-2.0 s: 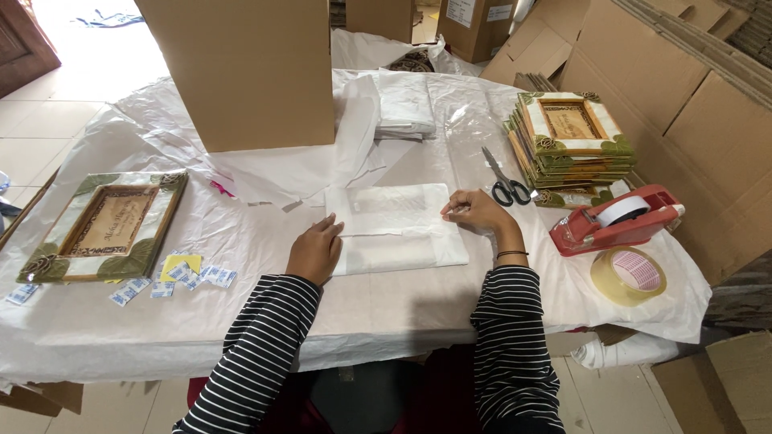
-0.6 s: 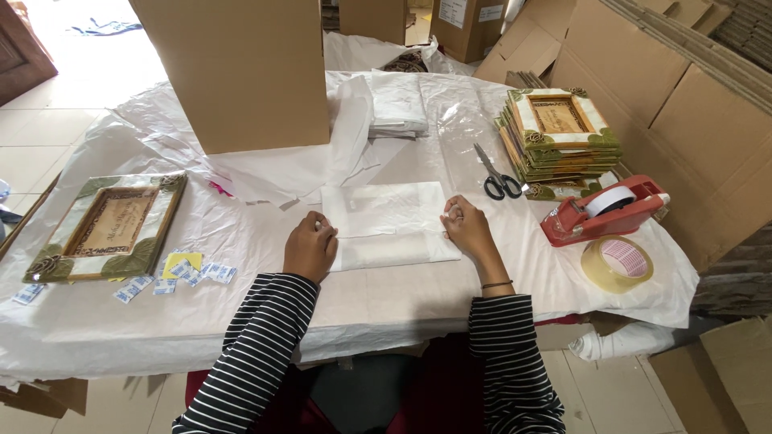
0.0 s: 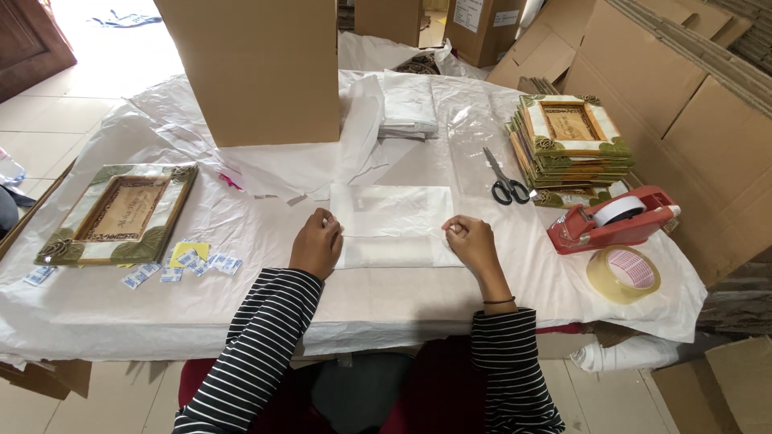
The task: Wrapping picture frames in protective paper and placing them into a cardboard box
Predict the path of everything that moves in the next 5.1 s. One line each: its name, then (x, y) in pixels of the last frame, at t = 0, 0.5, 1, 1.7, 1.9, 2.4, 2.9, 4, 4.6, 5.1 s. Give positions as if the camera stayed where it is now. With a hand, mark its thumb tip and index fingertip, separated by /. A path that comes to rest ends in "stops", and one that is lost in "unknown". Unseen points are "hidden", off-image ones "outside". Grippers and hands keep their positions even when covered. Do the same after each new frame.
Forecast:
left hand: (339, 232)/(336, 235) (339, 233)/(335, 236) (339, 235)/(335, 237) (340, 236)/(337, 238) (341, 236)/(338, 239) (336, 249)/(340, 238) (360, 265)/(346, 241) (368, 256)/(359, 242) (385, 244)/(390, 238) (387, 254)/(395, 247)
right hand: (450, 235)/(445, 231) (445, 236)/(442, 238) (446, 238)/(443, 239) (452, 245)/(443, 242) (452, 246)/(443, 242) (451, 247)/(442, 242) (452, 245)/(443, 241) (424, 254)/(422, 244) stops

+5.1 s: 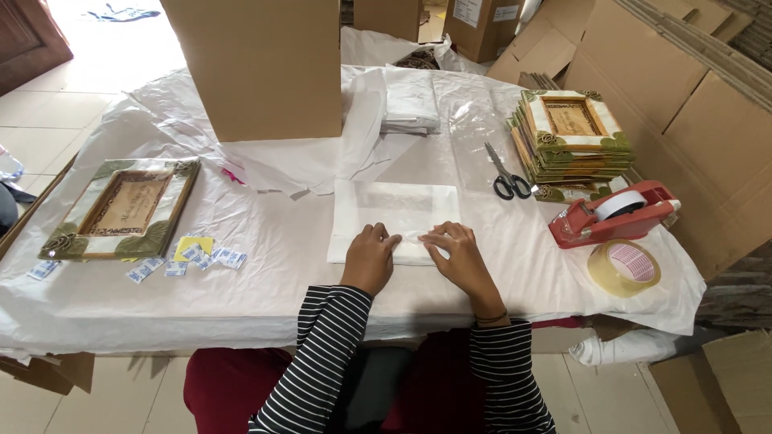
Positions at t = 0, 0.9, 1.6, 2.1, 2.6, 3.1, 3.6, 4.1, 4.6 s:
left hand: (389, 248)/(397, 242) (420, 268)/(412, 239) stops
right hand: (426, 248)/(422, 243) (427, 244)/(425, 238) (574, 205)/(617, 214) (575, 211)/(592, 198) (576, 210)/(587, 200) (576, 211)/(574, 205) (568, 211)/(581, 217) (570, 209)/(571, 206) (572, 211)/(574, 205)

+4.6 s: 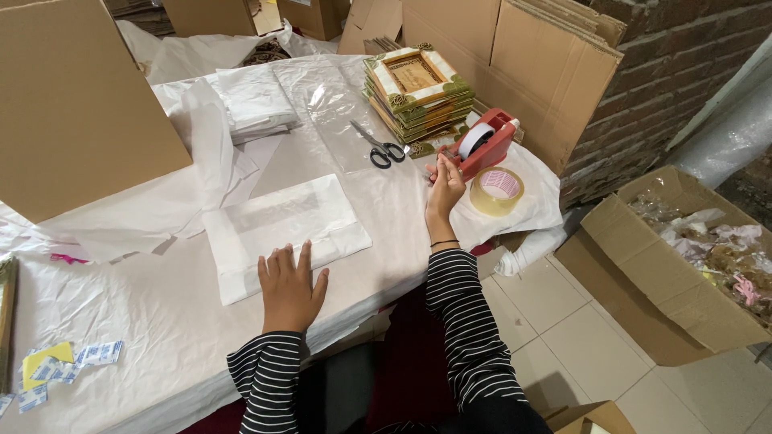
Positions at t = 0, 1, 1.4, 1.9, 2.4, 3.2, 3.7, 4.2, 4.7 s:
right hand: (440, 158)/(440, 153) (438, 156)/(437, 159) (441, 154)/(437, 166) stops

